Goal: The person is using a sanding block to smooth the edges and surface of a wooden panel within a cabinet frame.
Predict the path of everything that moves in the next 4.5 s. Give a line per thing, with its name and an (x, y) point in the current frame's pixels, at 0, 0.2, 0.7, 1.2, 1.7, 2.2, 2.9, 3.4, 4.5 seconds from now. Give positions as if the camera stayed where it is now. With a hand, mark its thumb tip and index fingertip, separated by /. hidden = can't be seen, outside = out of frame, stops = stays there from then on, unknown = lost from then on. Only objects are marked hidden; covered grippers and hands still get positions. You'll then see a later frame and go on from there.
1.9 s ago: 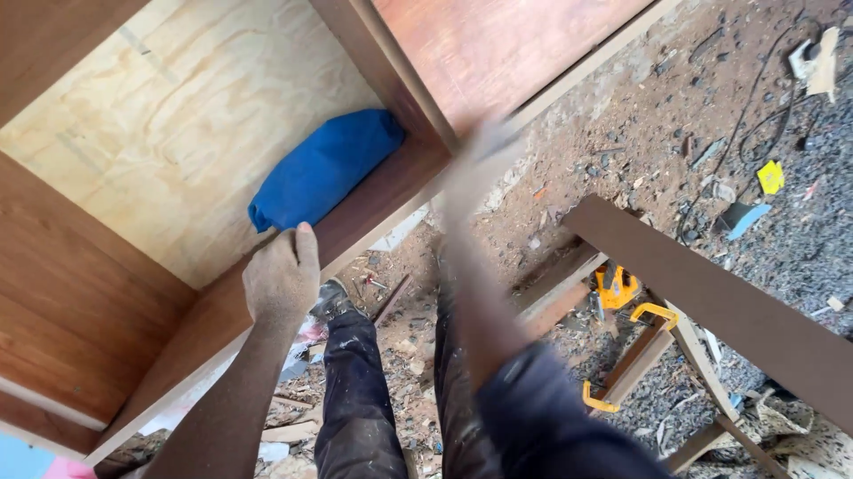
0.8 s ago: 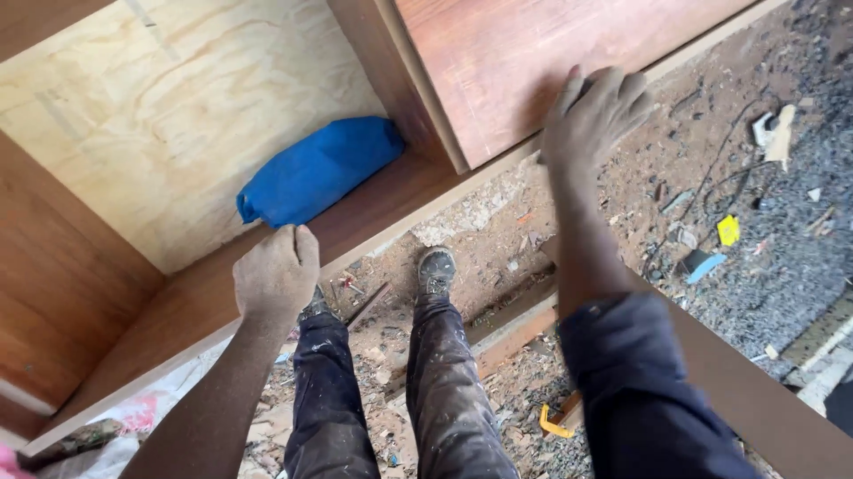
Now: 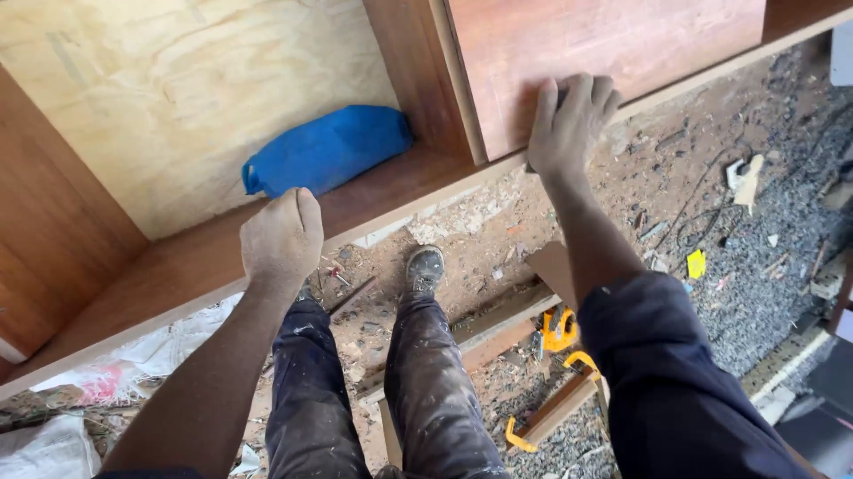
dark gray sanding block: (556, 106) hidden hidden hidden (436, 148) hidden hidden hidden hidden
left hand: (303, 192)/(306, 224) (298, 194)/(300, 219) (271, 184)/(283, 210) (237, 206)/(250, 226) (185, 229)/(210, 248) (186, 236)/(203, 239) (193, 236)/(215, 264) (211, 238)/(218, 272) (271, 246)/(237, 270)
right hand: (543, 90)/(546, 91) (388, 152)/(411, 153) (335, 184)/(342, 175) (293, 222)/(303, 216) (306, 200)/(318, 203) (382, 174)/(395, 180) (314, 212)/(314, 223) (422, 154)/(419, 151) (565, 115)/(590, 156)

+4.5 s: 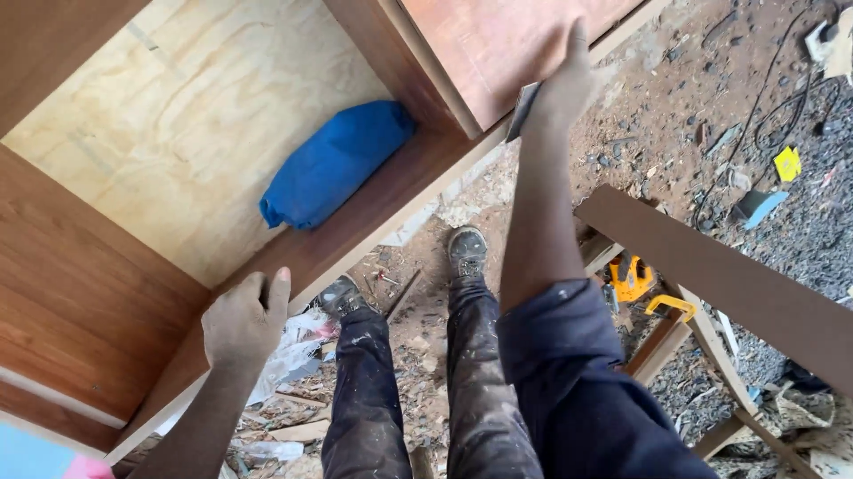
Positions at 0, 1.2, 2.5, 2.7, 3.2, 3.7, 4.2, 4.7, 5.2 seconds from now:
dark gray sanding block: hidden outside (429, 162) hidden hidden hidden hidden hidden (410, 201)
left hand: (291, 275)/(268, 305) (356, 186)/(356, 222) (204, 289)/(217, 310) (166, 312)/(201, 323) (145, 324)/(177, 323) (156, 324)/(186, 323) (175, 318)/(205, 327) (180, 310)/(205, 320) (177, 311)/(199, 307)
right hand: (557, 38)/(604, 76) outside (368, 177)/(386, 168) (257, 290)/(271, 289) (250, 314)/(268, 319) (290, 282)/(300, 289) (354, 216)/(353, 215) (348, 195)/(359, 199) (380, 158)/(374, 164)

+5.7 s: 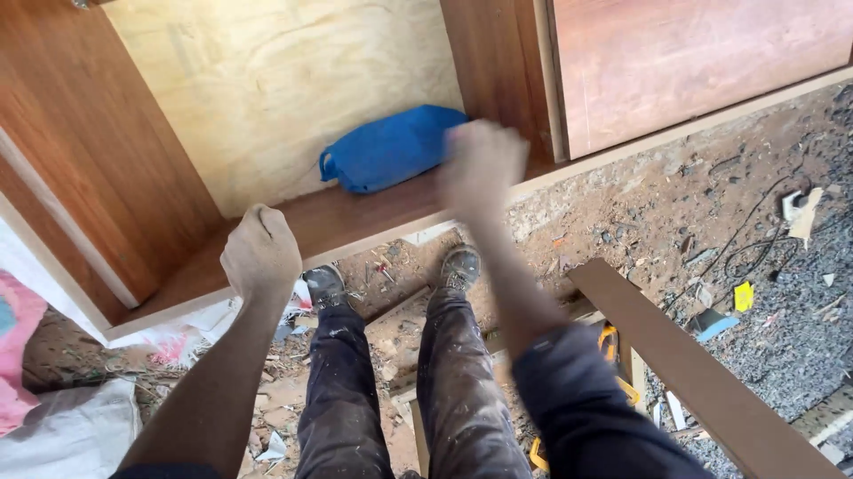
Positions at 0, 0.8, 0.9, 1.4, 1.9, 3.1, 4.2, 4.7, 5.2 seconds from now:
dark gray sanding block: (545, 171) (621, 129) (619, 132) (623, 142) (618, 190) (618, 193) (593, 193) (510, 226) (533, 209)
left hand: (266, 211)/(276, 217) (427, 186)/(399, 227) (432, 187)/(405, 221) (421, 191)/(402, 223) (429, 197)/(405, 215) (423, 199)/(403, 220) (429, 201)/(407, 220) (432, 199)/(406, 214) (430, 199)/(401, 215)
right hand: (439, 144)/(449, 160) (605, 113)/(605, 123) (612, 113)/(631, 105) (642, 111)/(699, 110) (613, 161)/(644, 169) (615, 159)/(623, 172) (590, 165)/(606, 180) (516, 195)/(529, 209) (516, 195)/(539, 205)

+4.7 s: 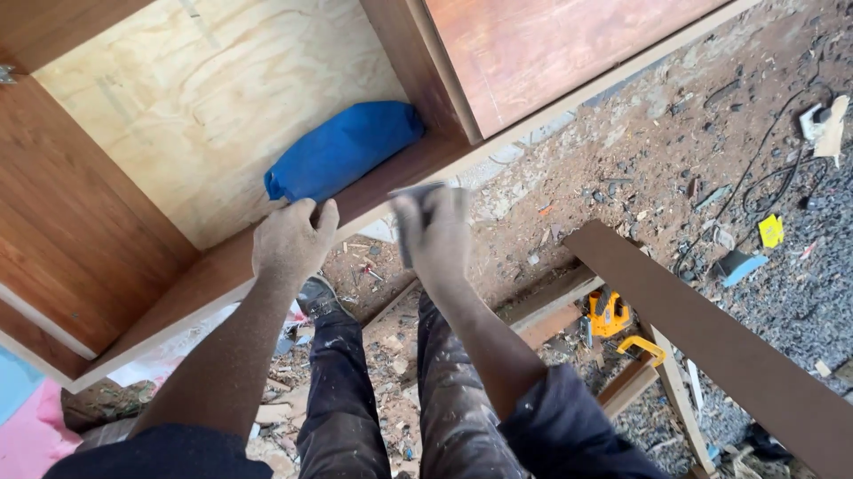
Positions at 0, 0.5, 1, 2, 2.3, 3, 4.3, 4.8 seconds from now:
dark gray sanding block: (413, 220) (443, 195) (410, 219) (414, 204) (482, 166) (473, 155) (411, 219) (491, 163)
right hand: (410, 187)/(433, 197) (419, 185)/(449, 189) (393, 210)/(424, 216) (395, 182)/(419, 190) (479, 148)/(498, 155) (492, 121)/(516, 131) (390, 197)/(417, 209) (470, 166)/(474, 146)

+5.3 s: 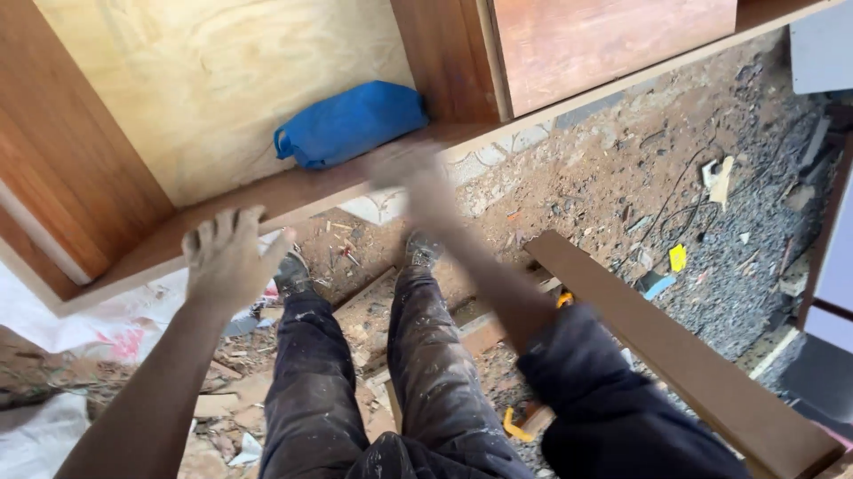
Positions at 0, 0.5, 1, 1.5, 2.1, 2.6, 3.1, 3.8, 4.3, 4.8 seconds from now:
dark gray sanding block: (397, 168) (480, 130) (488, 138) (494, 135) (511, 149) (559, 179) (646, 101) (584, 120) (583, 98) (505, 138)
left hand: (281, 222)/(259, 216) (295, 200)/(268, 210) (306, 200)/(273, 208) (316, 214)/(273, 212) (447, 174)/(442, 153) (515, 149)/(516, 126) (461, 113)/(440, 142) (463, 122)/(438, 139) (457, 121)/(441, 140) (462, 115)/(454, 139)
right hand: (421, 180)/(402, 155) (454, 156)/(443, 135) (446, 164)/(433, 124) (461, 156)/(450, 122) (509, 161)/(499, 129) (554, 159)/(554, 166) (642, 69)/(649, 81) (573, 98)/(580, 105) (628, 76)/(600, 92) (556, 117)/(533, 136)

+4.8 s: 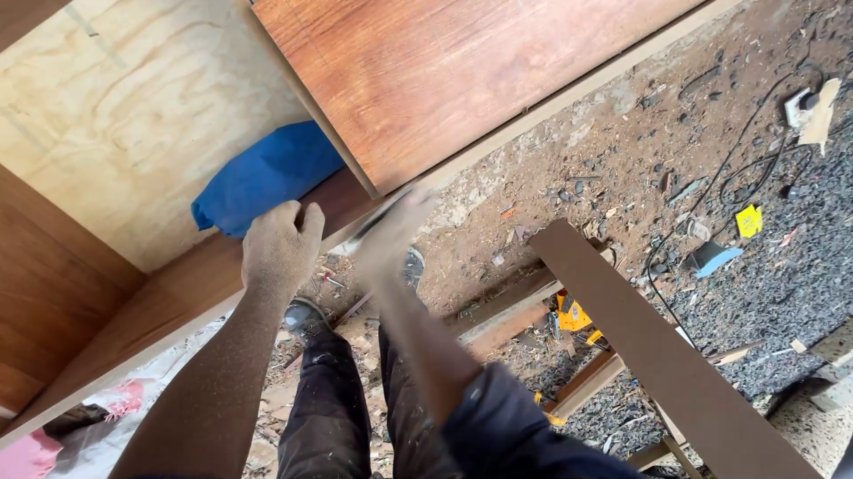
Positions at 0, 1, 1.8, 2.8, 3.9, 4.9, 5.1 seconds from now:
dark gray sanding block: (382, 213) (423, 173) hidden (315, 217) (195, 306) (216, 305) (339, 226)
left hand: (314, 204)/(303, 241) (135, 333)/(145, 331) (83, 320)/(93, 312) (97, 328)/(90, 319) (92, 320)/(102, 318) (117, 323)/(131, 333) (112, 323)/(125, 340)
right hand: (434, 186)/(436, 190) (412, 163)/(461, 157) (143, 316)/(177, 282) (310, 230)/(317, 228) (350, 191)/(361, 179) (325, 253)/(337, 263) (360, 223)/(360, 242)

